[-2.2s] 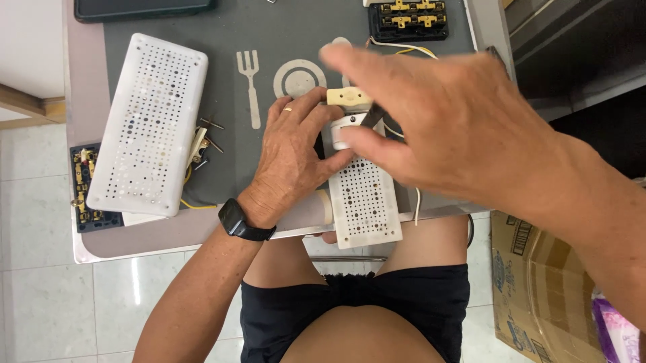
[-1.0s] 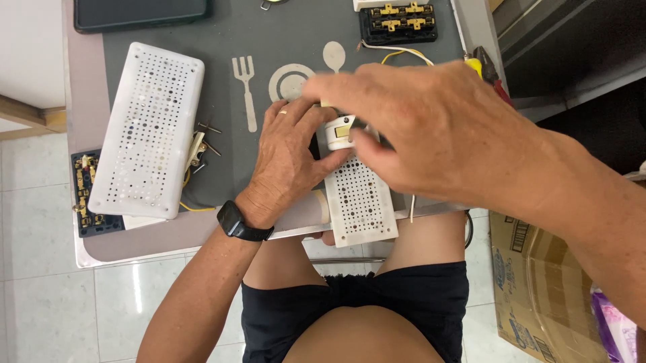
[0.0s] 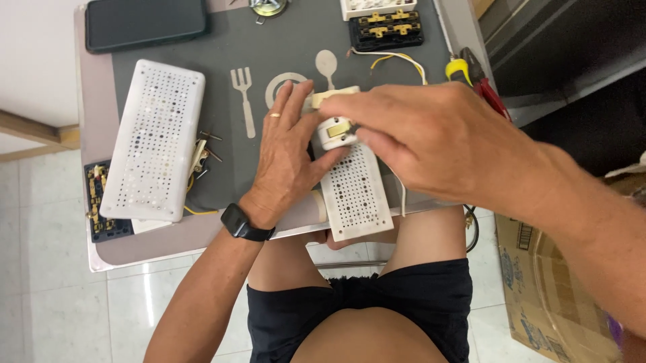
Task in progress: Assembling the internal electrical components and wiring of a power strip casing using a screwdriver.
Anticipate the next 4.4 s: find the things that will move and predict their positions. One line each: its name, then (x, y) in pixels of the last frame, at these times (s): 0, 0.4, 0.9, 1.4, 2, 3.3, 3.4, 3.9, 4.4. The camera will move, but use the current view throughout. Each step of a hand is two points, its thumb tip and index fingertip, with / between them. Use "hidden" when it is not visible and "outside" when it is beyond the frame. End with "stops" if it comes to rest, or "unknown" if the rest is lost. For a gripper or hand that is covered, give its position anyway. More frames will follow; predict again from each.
small black screwdriver with blue cap: (354, 130) (414, 172) (402, 185) (450, 208) (435, 187) (410, 149) (407, 151) (378, 161) hidden
narrow off-white perforated mounting board: (351, 171) (351, 171) (356, 171) (344, 163) (300, 121) (353, 209) (358, 216) stops
white switch with yellow and white wires: (338, 131) (338, 131) (352, 130) (347, 114) hidden (368, 191) (367, 199) stops
cream fuse cover: (333, 97) (333, 97) (336, 101) (346, 84) hidden (351, 140) (347, 146) stops
white fuse holder base with blue and white wires: hidden (337, 107) hidden hidden hidden (331, 135) (333, 136) hidden hidden
left hand: (345, 147)/(329, 112) (345, 145)/(330, 112) (349, 150)/(340, 105) (326, 125)/(327, 91) (308, 133)/(298, 74) (335, 177)/(338, 129) (337, 176)/(338, 132) (335, 178)/(335, 130) (339, 180)/(340, 144)
right hand: (372, 121)/(329, 105) (421, 172)/(412, 156) (423, 197)/(407, 191) (475, 221)/(476, 215) (449, 190)/(442, 171) (424, 123)/(424, 97) (422, 127)/(421, 102) (389, 139)/(387, 118) (358, 137)/(350, 134)

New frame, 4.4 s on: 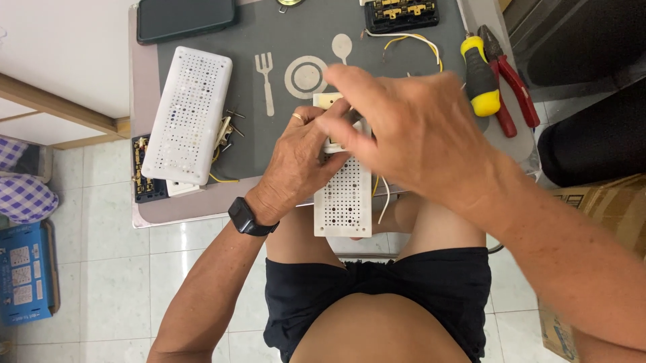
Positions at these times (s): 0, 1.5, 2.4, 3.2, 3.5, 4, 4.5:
left hand: (346, 151)/(345, 114) (347, 143)/(342, 97) (345, 141)/(341, 95) (352, 142)/(345, 76) (352, 142)/(348, 88) (350, 138)/(341, 115) (344, 133)/(343, 105)
right hand: (351, 95)/(341, 90) (338, 85)/(293, 73) (345, 89)/(300, 71) (375, 94)/(341, 84) (374, 99)/(338, 94) (337, 140)/(310, 107) (349, 99)/(305, 90)

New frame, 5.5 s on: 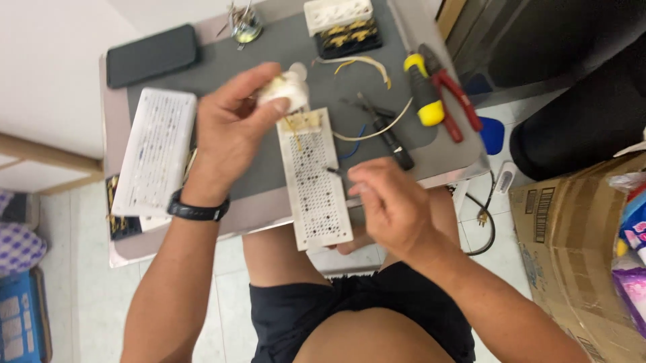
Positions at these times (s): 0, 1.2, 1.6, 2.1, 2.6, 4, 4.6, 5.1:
small black screwdriver with blue cap: (345, 176) (366, 177) (363, 178) (359, 179) (360, 180) (375, 163) (343, 179) (358, 188)
white switch with yellow and white wires: (284, 93) (368, 1) (361, 4) outside outside (330, 9) stops
cream fuse cover: (302, 122) (302, 122) (302, 122) (302, 122) (302, 122) (289, 111) (280, 72) (303, 41)
left hand: (283, 103)/(271, 67) (355, 26)/outside (354, 31)/outside outside outside (296, 124)/(286, 95) (286, 78)/(282, 73) (281, 27)/(271, 49)
right hand: (369, 181)/(354, 180) (378, 193)/(371, 188) (379, 193)/(370, 184) (377, 194)/(368, 183) (379, 198)/(369, 186) (344, 143)/(341, 118) (325, 175)/(320, 147) (330, 180)/(328, 154)

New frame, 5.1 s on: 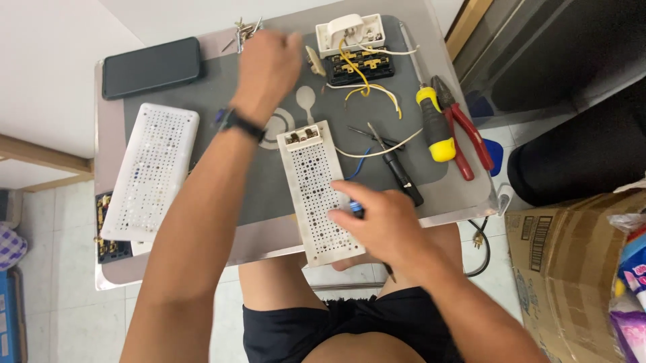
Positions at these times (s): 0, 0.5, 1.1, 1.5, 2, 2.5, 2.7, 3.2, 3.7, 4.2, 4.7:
small black screwdriver with blue cap: (363, 222) (329, 129) (305, 148) hidden hidden hidden hidden hidden (277, 123) hidden hidden
left hand: (291, 46)/(280, 69) (304, 154)/(303, 135) (303, 160)/(304, 142) (304, 160)/(307, 143) (304, 155)/(303, 151) (299, 159)/(298, 156) (298, 157)/(283, 162) (304, 161)/(306, 152) (306, 163)/(309, 150) (301, 163)/(304, 156) (298, 167)/(304, 154)
right hand: (335, 212)/(334, 183) (348, 102)/(340, 75) (309, 129)/(301, 118) (265, 109)/(243, 97) (263, 78)/(247, 82) (279, 76)/(261, 70) (238, 100)/(223, 94) (275, 113)/(275, 109) (268, 110)/(281, 119) (277, 132)/(235, 103) (259, 131)/(268, 103)

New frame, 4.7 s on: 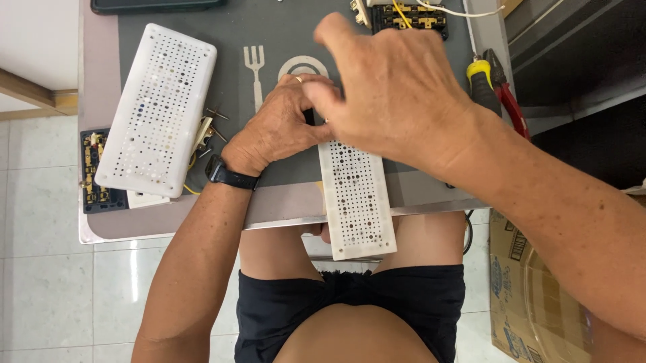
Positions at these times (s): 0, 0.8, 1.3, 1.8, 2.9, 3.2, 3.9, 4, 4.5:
right hand: (320, 80)/(336, 46) (346, 73)/(312, 35) (340, 84)/(291, 24) (320, 73)/(336, 56) (338, 88)/(333, 30) (371, 72)/(342, 18) (377, 76)/(356, 15) stops

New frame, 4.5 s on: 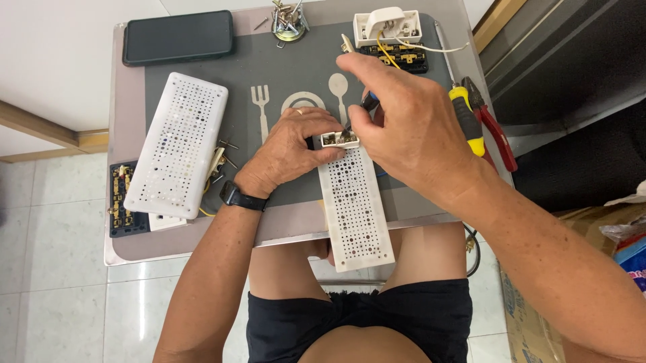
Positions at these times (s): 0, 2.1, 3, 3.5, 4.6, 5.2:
small black screwdriver with blue cap: (363, 109) hidden (600, 100) (392, 211) (476, 320) (466, 299)
narrow off-white perforated mounting board: (353, 199) (353, 199) (353, 199) (353, 199) (422, 249) (440, 226)
white fuse holder base with blue and white wires: (340, 140) (340, 140) (342, 134) (344, 127) (342, 5) (395, 25)
left hand: (343, 156)/(345, 134) (343, 153)/(343, 136) (342, 146)/(340, 130) (342, 134)/(338, 115) outside/(329, 17) (442, 125)/(415, 99)

